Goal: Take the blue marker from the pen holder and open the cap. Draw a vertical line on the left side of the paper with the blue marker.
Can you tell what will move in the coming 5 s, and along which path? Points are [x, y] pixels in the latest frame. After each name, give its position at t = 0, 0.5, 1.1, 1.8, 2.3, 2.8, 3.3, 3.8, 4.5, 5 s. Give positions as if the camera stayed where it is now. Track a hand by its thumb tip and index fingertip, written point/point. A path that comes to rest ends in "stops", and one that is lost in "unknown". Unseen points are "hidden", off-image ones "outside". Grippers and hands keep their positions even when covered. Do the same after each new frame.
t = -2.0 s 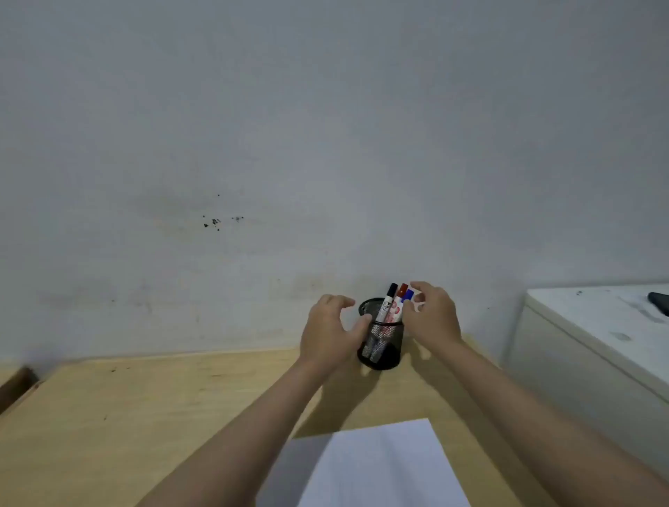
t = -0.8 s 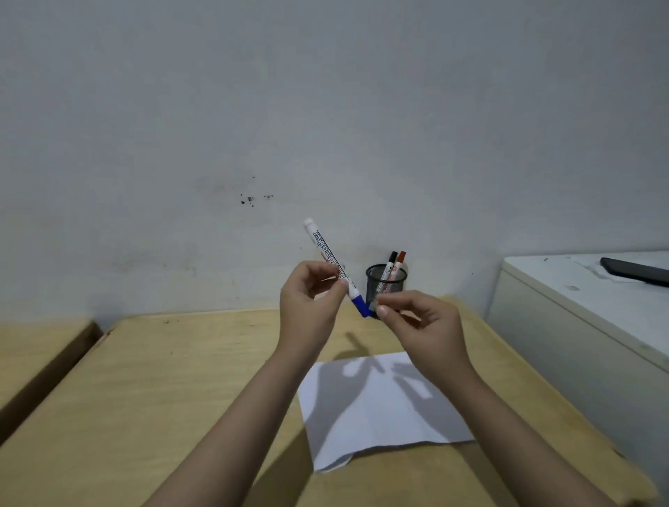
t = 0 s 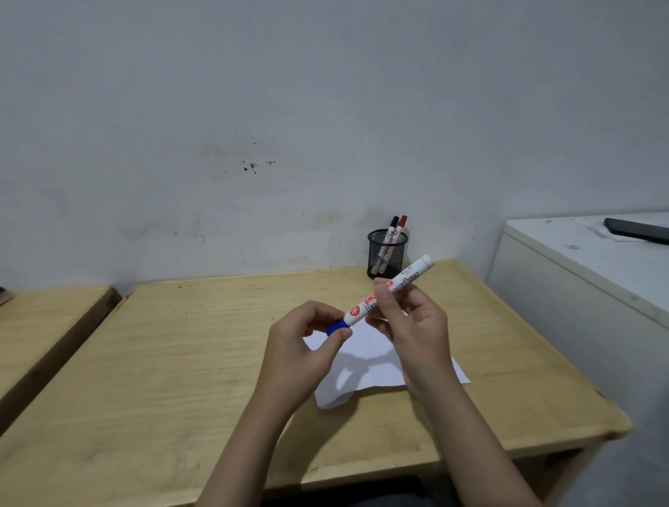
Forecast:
blue whiteboard marker: [382, 295] [403, 299] [400, 280] [342, 286] [338, 303] [335, 304] [332, 306] [344, 298] [370, 270] [397, 277]
blue marker cap: [337, 328] [348, 330] [298, 311] [303, 309] [303, 309] [303, 309] [303, 309] [303, 309] [309, 287] [340, 282]
left hand: [348, 331]/[347, 322] [341, 325]/[349, 338] [297, 314]/[303, 309] [324, 348]/[305, 325] [318, 351]/[301, 328] [314, 347]/[302, 325] [311, 339]/[300, 325] [311, 340]/[300, 325] [305, 290]/[305, 285] [335, 289]/[338, 282]
right hand: [375, 287]/[371, 287] [379, 296]/[369, 308] [379, 278]/[378, 291] [315, 288]/[324, 291] [312, 304]/[327, 308] [310, 307]/[326, 312] [307, 310]/[322, 314] [319, 296]/[332, 305] [355, 257]/[361, 277] [368, 259]/[381, 284]

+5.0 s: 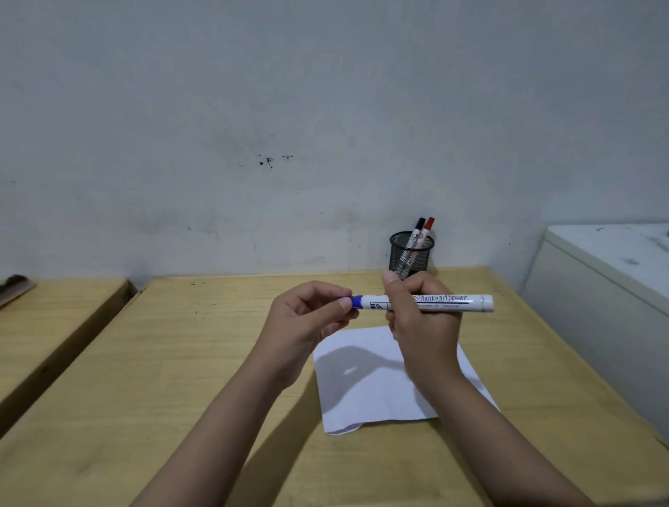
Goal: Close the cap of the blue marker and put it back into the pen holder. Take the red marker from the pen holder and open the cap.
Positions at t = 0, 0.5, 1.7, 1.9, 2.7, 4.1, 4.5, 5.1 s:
blue whiteboard marker: [422, 303] [425, 318] [424, 244] [416, 250] stops
blue marker cap: [353, 302] [356, 320] [437, 216] [427, 227] stops
red whiteboard marker: [417, 248] [417, 248] [417, 248] [418, 247] [414, 209] [451, 335] [433, 330] [459, 316]
red marker cap: [429, 224] [429, 224] [429, 224] [428, 223] [436, 209] [381, 372] [370, 365] [315, 309]
left hand: [349, 305]/[353, 298] [351, 320]/[353, 315] [409, 237]/[395, 232] [408, 240]/[395, 236] [413, 217]/[418, 220] [383, 377]/[392, 366] [361, 360]/[376, 374] [317, 315]/[322, 311]
right hand: [388, 274]/[401, 304] [396, 281]/[392, 331] [432, 222]/[435, 211] [427, 230]/[432, 220] [443, 213]/[441, 207] [407, 327]/[405, 353] [389, 333]/[394, 352] [421, 305]/[418, 317]

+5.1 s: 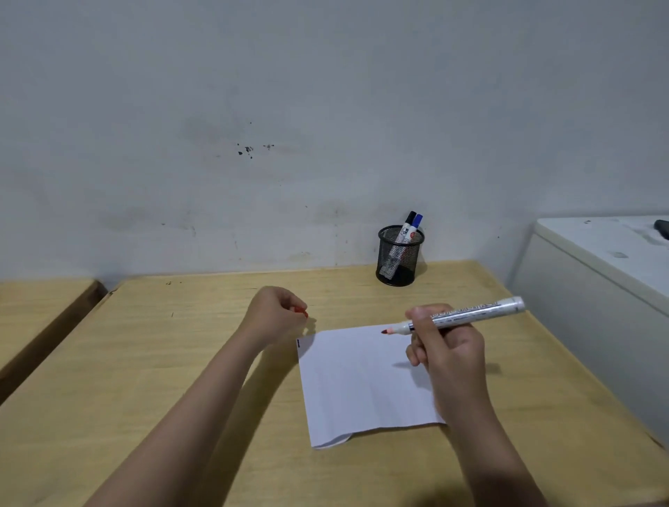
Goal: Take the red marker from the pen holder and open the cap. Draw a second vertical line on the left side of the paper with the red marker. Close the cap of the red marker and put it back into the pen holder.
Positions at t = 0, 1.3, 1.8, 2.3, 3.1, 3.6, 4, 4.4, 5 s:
red whiteboard marker: [455, 318] [345, 320] [339, 323] [350, 320] [399, 290] [415, 289] [399, 279] [375, 283] [429, 204]
red marker cap: [300, 310] [302, 316] [302, 316] [302, 316] [317, 287] [339, 299] [333, 286] [347, 279] [450, 177]
left hand: [303, 316]/[308, 312] [312, 368]/[302, 336] [311, 363]/[301, 339] [311, 363]/[300, 336] [311, 293]/[313, 284] [337, 310]/[335, 298] [332, 295]/[328, 284] [350, 276]/[345, 272] [396, 237]/[382, 225]
right hand: [414, 307]/[412, 320] [309, 314]/[320, 330] [304, 320]/[314, 332] [316, 311]/[325, 327] [362, 266]/[357, 286] [367, 267]/[371, 298] [354, 263]/[345, 303] [358, 287]/[361, 275] [443, 183]/[455, 169]

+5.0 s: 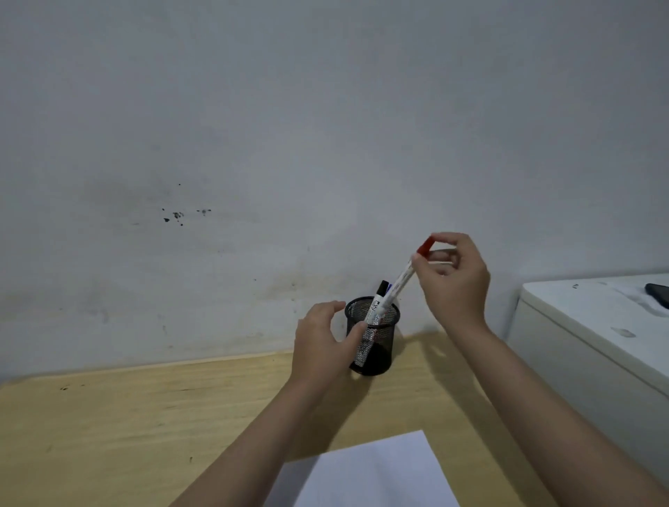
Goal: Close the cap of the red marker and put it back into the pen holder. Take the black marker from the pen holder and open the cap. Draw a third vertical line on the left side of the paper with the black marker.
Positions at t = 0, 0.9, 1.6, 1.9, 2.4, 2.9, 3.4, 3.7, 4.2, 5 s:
red whiteboard marker: [402, 279] hidden [383, 326] stops
red marker cap: [425, 247] hidden [392, 291] stops
black whiteboard marker: [371, 322] [369, 318] [311, 348] [348, 478] outside outside outside [403, 476] [301, 440] [293, 443]
black marker cap: [383, 287] [380, 291] [314, 450] outside outside outside [236, 444] [233, 453] stops
left hand: [365, 320]/[348, 303] [368, 312]/[358, 309] [319, 396]/[303, 383] outside outside outside [225, 457]/[248, 445] [230, 491]/[227, 447] outside/[232, 482] outside/[231, 488]
right hand: [417, 255]/[431, 239] [376, 291]/[379, 285] [365, 458]/[371, 431] outside outside outside outside [327, 460]/[343, 490] [245, 439]/[267, 457] [249, 449]/[270, 463]

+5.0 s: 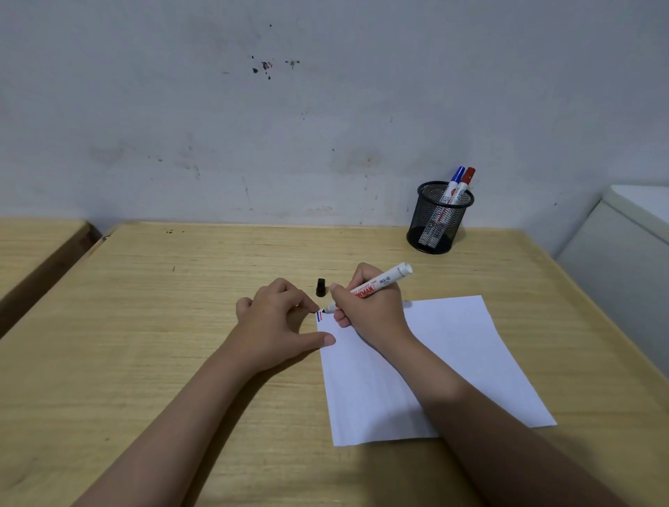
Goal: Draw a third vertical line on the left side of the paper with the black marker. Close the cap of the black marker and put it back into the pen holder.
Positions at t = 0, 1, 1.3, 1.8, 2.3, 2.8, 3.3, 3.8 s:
black whiteboard marker: [369, 289] [433, 262] [469, 275] [554, 269] [603, 253] [463, 214] [465, 210] [489, 161]
black marker cap: [321, 287] [321, 279] [358, 267] [430, 276] [458, 277] [381, 235] [450, 195] [516, 121]
left hand: [336, 340]/[322, 310] [324, 281]/[330, 276] [347, 267]/[350, 261] [410, 284]/[409, 270] [438, 289]/[434, 270] [373, 235]/[375, 235] [446, 177]/[440, 174] [443, 187]/[431, 180]
right hand: [334, 286]/[354, 296] [392, 237]/[413, 256] [419, 242]/[439, 264] [461, 223]/[508, 267] [465, 214]/[545, 255] [421, 229]/[437, 271] [450, 204]/[451, 160] [505, 139]/[522, 116]

